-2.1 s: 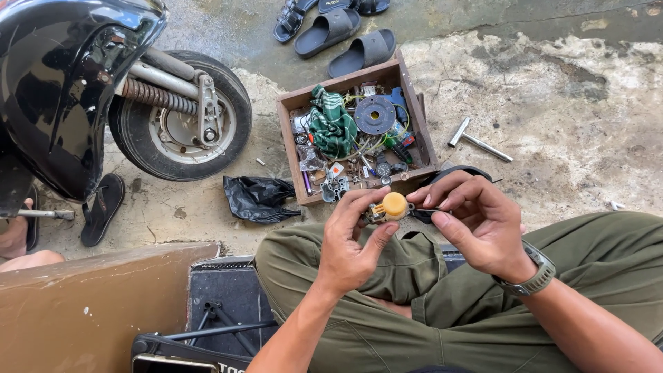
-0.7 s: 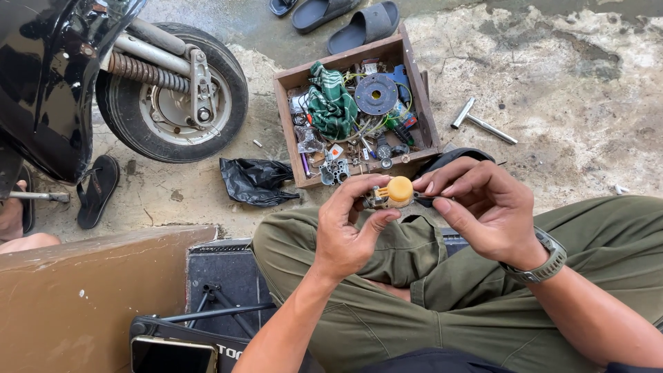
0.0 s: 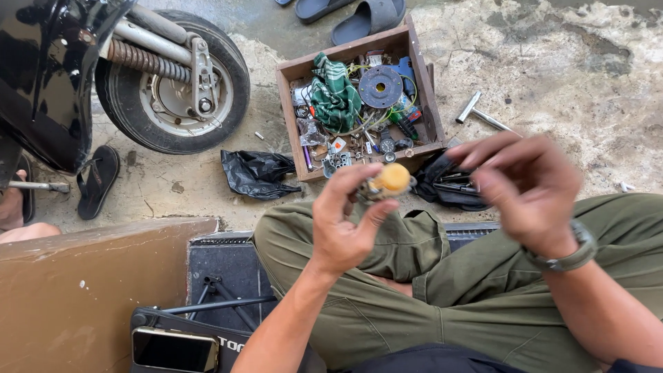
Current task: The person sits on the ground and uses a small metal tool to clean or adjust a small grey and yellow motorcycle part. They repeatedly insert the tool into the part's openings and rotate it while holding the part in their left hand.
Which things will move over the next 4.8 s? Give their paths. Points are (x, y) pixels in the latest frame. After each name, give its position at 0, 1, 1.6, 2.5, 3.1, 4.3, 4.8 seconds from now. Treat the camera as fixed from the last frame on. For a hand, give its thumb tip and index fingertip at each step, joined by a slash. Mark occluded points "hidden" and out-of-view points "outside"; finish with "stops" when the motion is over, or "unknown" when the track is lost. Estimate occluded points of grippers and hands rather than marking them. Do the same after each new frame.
grey carburetor part with yellow float: (386, 182) (402, 194) (405, 195) (412, 204) (381, 173) (360, 155) (345, 155)
left hand: (392, 203)/(375, 166) (394, 206)/(395, 180) (397, 211)/(395, 176) (421, 227)/(396, 190) (385, 192)/(368, 159) (366, 169)/(352, 147) (345, 165)/(339, 144)
right hand: (482, 174)/(497, 166) (454, 206)/(462, 202) (457, 205)/(469, 202) (469, 182)/(440, 178) (427, 160)/(419, 157) (411, 201)/(412, 202) (408, 201)/(412, 201)

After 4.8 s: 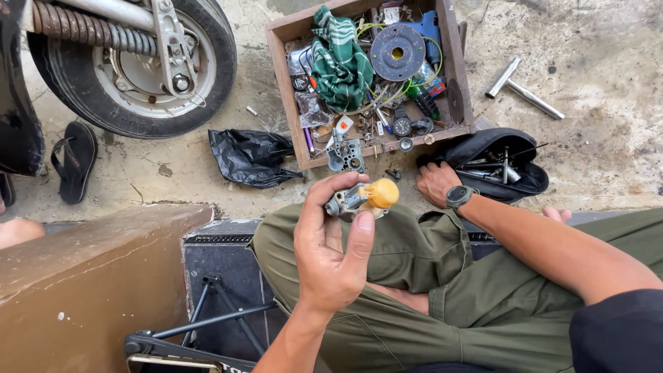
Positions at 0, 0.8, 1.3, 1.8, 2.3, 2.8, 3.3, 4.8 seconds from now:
grey carburetor part with yellow float: (364, 197) (372, 215) (374, 226) (389, 231) (402, 234) (407, 244) (413, 266) (414, 287)
thin metal needle tool: hidden (409, 212) (403, 223) (425, 224) (429, 239) hidden hidden hidden
left hand: (364, 214)/(355, 179) (372, 224)/(365, 202) (384, 232)/(371, 212) (396, 246)/(378, 221) (402, 254)/(395, 247) (401, 265)/(401, 255) (402, 281)/(411, 253) (399, 272)/(413, 270)
right hand: (421, 185)/(425, 184) (415, 216)/(416, 206) (407, 238)/(412, 227) (432, 228)/(438, 221) (440, 244)/(443, 240) (443, 253)/(432, 246) (444, 255)/(430, 247) (445, 290)/(424, 275)

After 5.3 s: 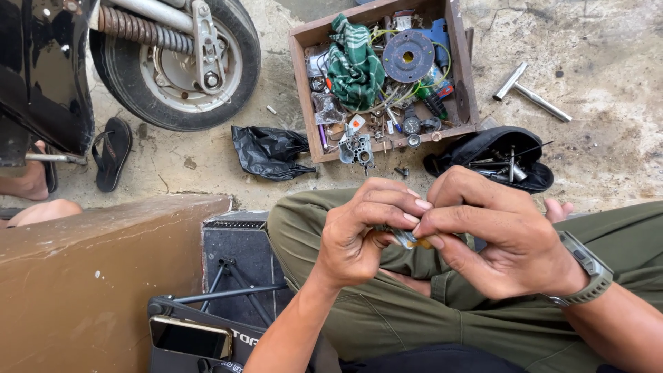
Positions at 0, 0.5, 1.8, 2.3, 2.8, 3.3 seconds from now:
grey carburetor part with yellow float: (411, 239) (409, 245) (407, 244) (411, 238) (441, 259) (440, 257)
thin metal needle tool: hidden hidden hidden hidden (502, 194) (567, 178)
left hand: (397, 229)/(410, 224) (394, 230)/(408, 229) (396, 243)/(409, 231) (395, 228)/(412, 221) (429, 263)/(444, 243) (432, 265)/(450, 238)
right hand: (438, 240)/(419, 231) (436, 246)/(419, 236) (435, 249)/(418, 239) (435, 238)/(419, 227) (522, 192)/(510, 186) (565, 177)/(566, 177)

